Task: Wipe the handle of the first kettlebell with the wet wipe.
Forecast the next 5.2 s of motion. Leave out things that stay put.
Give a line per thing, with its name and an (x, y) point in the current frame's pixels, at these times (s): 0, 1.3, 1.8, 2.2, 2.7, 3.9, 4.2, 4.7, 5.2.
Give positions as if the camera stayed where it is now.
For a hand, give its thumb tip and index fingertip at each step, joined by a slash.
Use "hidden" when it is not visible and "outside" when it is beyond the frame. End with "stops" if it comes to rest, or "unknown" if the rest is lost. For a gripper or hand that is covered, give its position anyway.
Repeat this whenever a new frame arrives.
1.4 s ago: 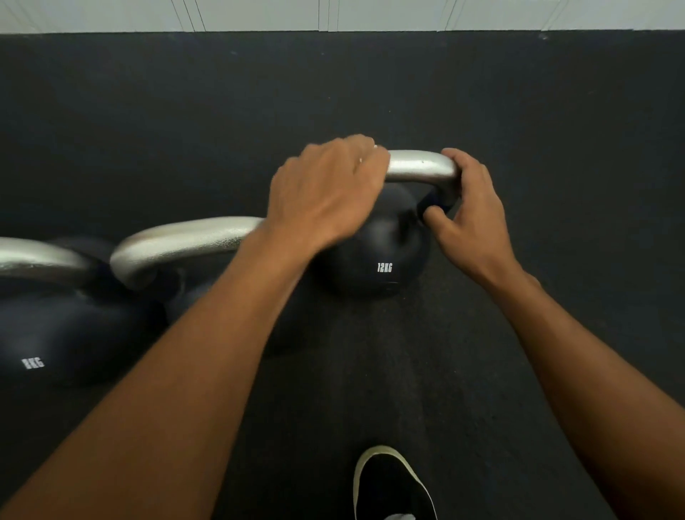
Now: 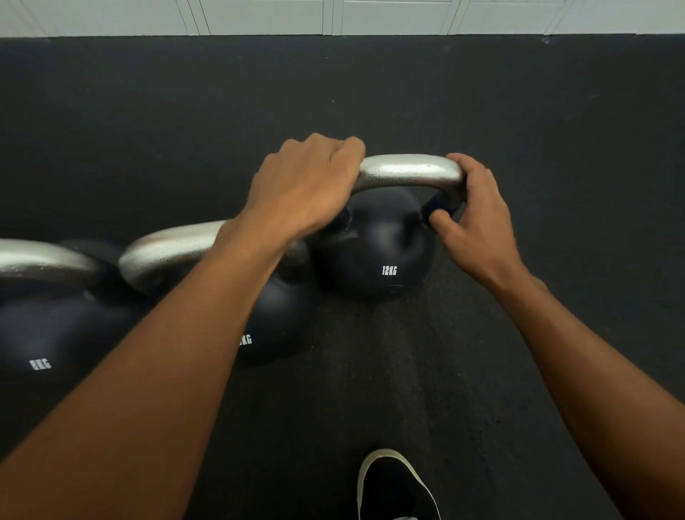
white wet wipe: hidden (345, 193) (360, 198) (357, 191) (359, 195) (323, 214) (318, 196) (350, 198) (350, 196)
left hand: (343, 153)/(345, 174) (315, 185)/(345, 198) (329, 227)/(358, 189) (327, 217)/(357, 181) (322, 221)/(357, 197) (339, 190)/(347, 196) (300, 191)/(348, 200) (318, 190)/(362, 202) (318, 181)/(364, 197)

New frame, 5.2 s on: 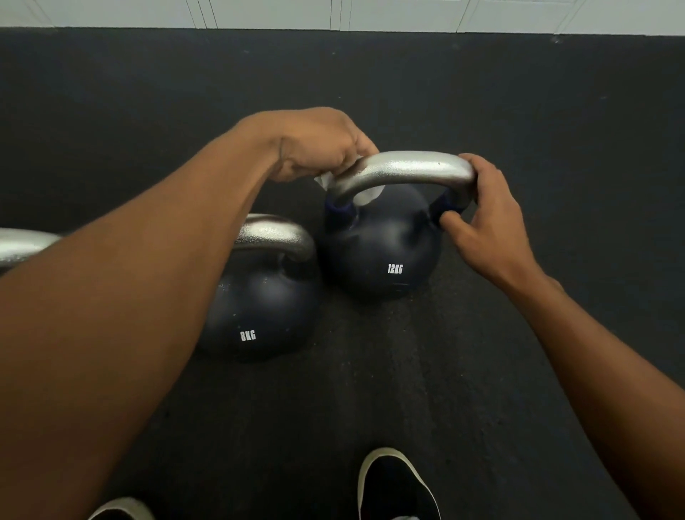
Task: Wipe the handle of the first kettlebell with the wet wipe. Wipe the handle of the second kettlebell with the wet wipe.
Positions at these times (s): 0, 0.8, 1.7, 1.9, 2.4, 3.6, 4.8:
white wet wipe: (359, 193) (363, 200) (358, 174) (361, 174) (421, 163) (439, 188) (252, 288)
left hand: (326, 177)/(372, 194) (424, 132)/(374, 209) (345, 165)/(367, 147) (345, 190)/(353, 115) (410, 168)/(429, 94) (422, 145)/(417, 157) (224, 290)/(216, 248)
right hand: (447, 215)/(458, 160) (446, 213)/(458, 160) (448, 214)/(460, 159) (448, 214)/(460, 160) (446, 214)/(460, 160) (468, 226)/(450, 195) (234, 294)/(247, 285)

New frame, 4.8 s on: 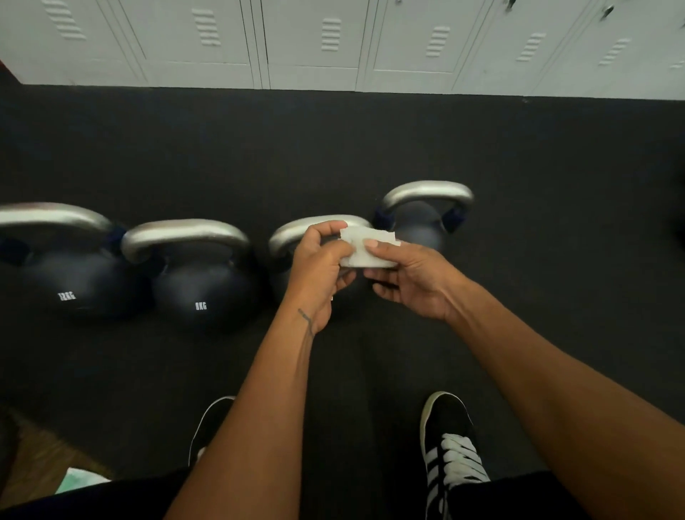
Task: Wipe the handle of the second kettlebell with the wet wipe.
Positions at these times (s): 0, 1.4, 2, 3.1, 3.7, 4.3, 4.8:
white wet wipe: (367, 246) (370, 236) (374, 227) (373, 228) (365, 224) (365, 238) (363, 238)
left hand: (351, 248)/(349, 226) (337, 251)/(342, 223) (327, 251)/(342, 220) stops
right hand: (364, 245)/(361, 246) (360, 270)/(370, 236) (381, 212)/(348, 220) (379, 202)/(347, 214) (378, 214)/(355, 219) (396, 233)/(356, 238) (412, 234)/(350, 236)

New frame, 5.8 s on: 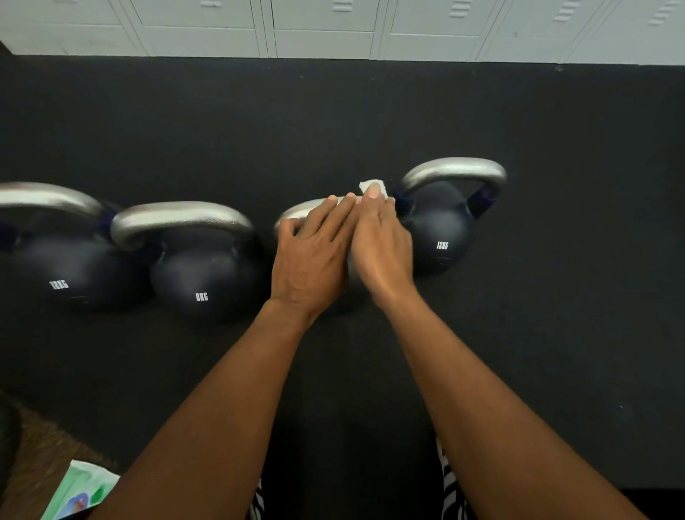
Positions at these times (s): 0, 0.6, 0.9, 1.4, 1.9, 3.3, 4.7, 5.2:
white wet wipe: (372, 189) (374, 205) (358, 200) (363, 196) (359, 227) (361, 223) (343, 204) (348, 206)
left hand: (349, 249)/(351, 202) (331, 243)/(352, 204) (328, 243)/(346, 205) (322, 245)/(339, 209) (323, 243)/(340, 206) (323, 237)/(339, 206) (321, 242)/(331, 207) (318, 246)/(334, 208)
right hand: (378, 187)/(367, 189) (391, 166)/(369, 197) (370, 160)/(346, 194) (366, 146)/(353, 192) (341, 168)/(349, 222) (418, 235)/(354, 221) (354, 178)/(357, 198) (344, 163)/(346, 208)

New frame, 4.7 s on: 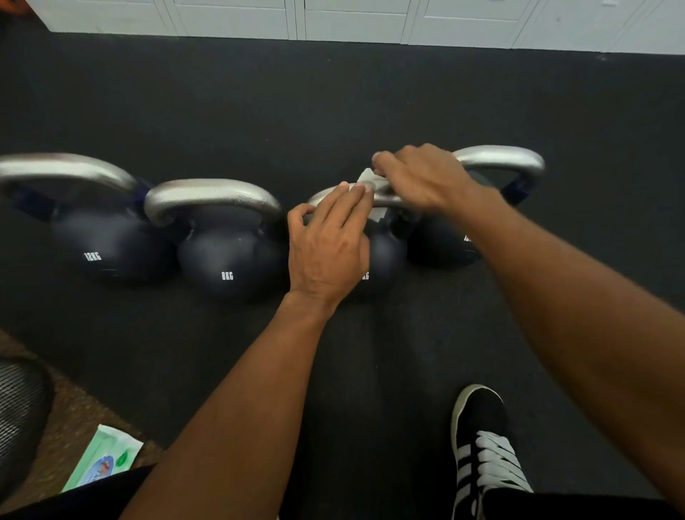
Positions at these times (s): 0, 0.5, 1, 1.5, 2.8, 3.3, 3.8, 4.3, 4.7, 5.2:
white wet wipe: (374, 189) (379, 191) (376, 186) (384, 186) (401, 209) (396, 208) (392, 177) (378, 197) (359, 181) (340, 192)
left hand: (350, 227)/(363, 190) (347, 231)/(365, 192) (346, 233)/(364, 193) (344, 229)/(364, 191) (342, 232)/(364, 191) (341, 231)/(364, 191) (344, 231)/(364, 191) (347, 199)/(363, 179) (313, 195)/(340, 164) (331, 237)/(335, 207)
right hand: (387, 162)/(388, 183) (378, 147)/(376, 193) (398, 181)/(383, 183) (393, 234)/(390, 199) (432, 197)/(391, 200) (456, 198)/(381, 206) (407, 156)/(392, 175) (364, 114)/(368, 194) (370, 214)/(365, 188) (346, 174)/(351, 191)

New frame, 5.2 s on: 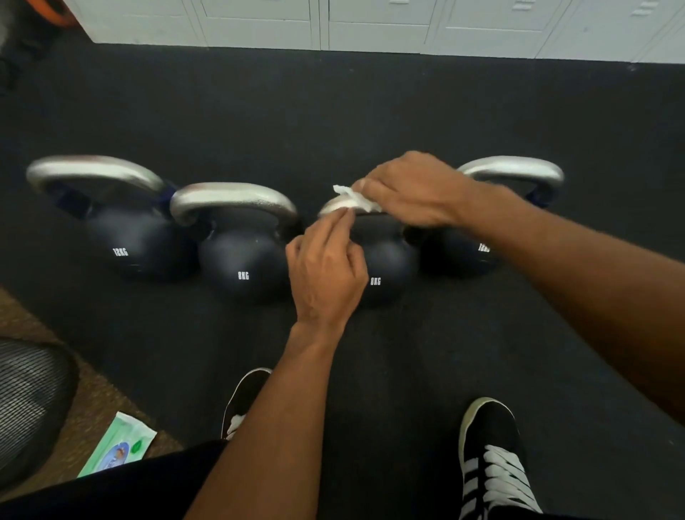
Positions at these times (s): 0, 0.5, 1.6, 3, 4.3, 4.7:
white wet wipe: (354, 198) (356, 193) (359, 186) (368, 213) (352, 213) (350, 215)
left hand: (344, 242)/(349, 213) (343, 252)/(346, 210) (332, 238)/(342, 208) (318, 235)/(339, 203) (323, 226)/(357, 195) (314, 225)/(357, 199)
right hand: (361, 181)/(365, 198) (366, 172)/(366, 187) (363, 237)/(370, 208) (450, 211)/(371, 216) (433, 191)/(426, 175) (424, 194)/(416, 193)

